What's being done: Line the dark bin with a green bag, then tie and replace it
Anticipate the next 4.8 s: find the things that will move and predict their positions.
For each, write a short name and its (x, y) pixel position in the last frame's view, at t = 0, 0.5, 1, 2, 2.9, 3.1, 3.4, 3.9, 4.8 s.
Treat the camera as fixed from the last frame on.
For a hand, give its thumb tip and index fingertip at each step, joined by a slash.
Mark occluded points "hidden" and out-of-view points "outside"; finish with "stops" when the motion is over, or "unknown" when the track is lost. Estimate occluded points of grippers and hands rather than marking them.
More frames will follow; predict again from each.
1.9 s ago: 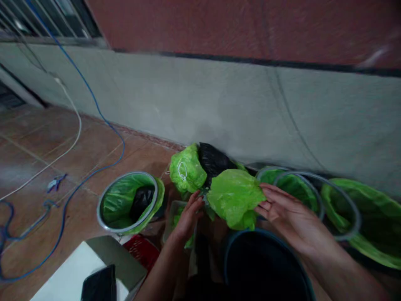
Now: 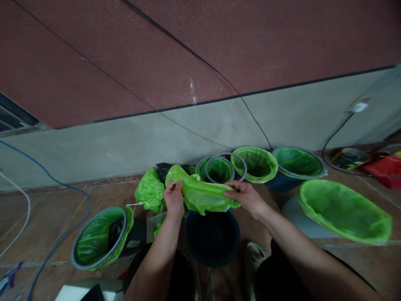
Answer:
green plastic bin bag: (206, 195) (221, 210) (231, 204) (219, 200) (214, 205) (213, 208) (214, 207) (218, 199) (254, 191)
left hand: (183, 180)/(179, 186) (212, 197)/(206, 182) (203, 202)/(206, 192) (168, 174)/(169, 181) (171, 181)/(169, 177) (168, 178)/(165, 178) (167, 178)/(165, 178) (167, 177)/(167, 181) (217, 186)/(220, 186)
right hand: (222, 194)/(222, 189) (239, 175)/(237, 171) (255, 169)/(261, 164) (276, 164)/(276, 169) (267, 171)/(267, 166) (265, 176)/(265, 171) (264, 175)/(266, 174) (274, 165)/(275, 164) (216, 193)/(211, 180)

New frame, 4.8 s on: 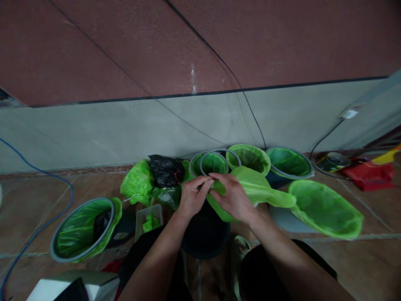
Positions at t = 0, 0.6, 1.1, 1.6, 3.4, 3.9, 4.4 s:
green plastic bin bag: (251, 188) (274, 209) (249, 210) (236, 212) (252, 212) (224, 196) (233, 192)
left hand: (213, 182)/(216, 182) (198, 172)/(217, 194) (202, 186)/(206, 182) (226, 209)/(227, 204) (200, 185)/(198, 186) (176, 176)/(173, 175) (178, 172)/(177, 169)
right hand: (211, 188)/(207, 175) (203, 198)/(199, 199) (200, 202)/(193, 203) (223, 173)/(223, 174) unknown

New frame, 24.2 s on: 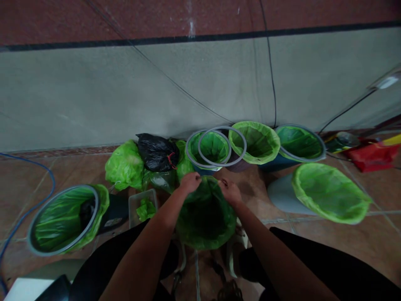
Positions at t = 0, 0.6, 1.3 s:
left hand: (200, 179)/(200, 179) (193, 189)/(196, 189) (199, 183)/(200, 181)
right hand: (221, 182)/(220, 181) (220, 192)/(219, 189) (216, 186)/(215, 185)

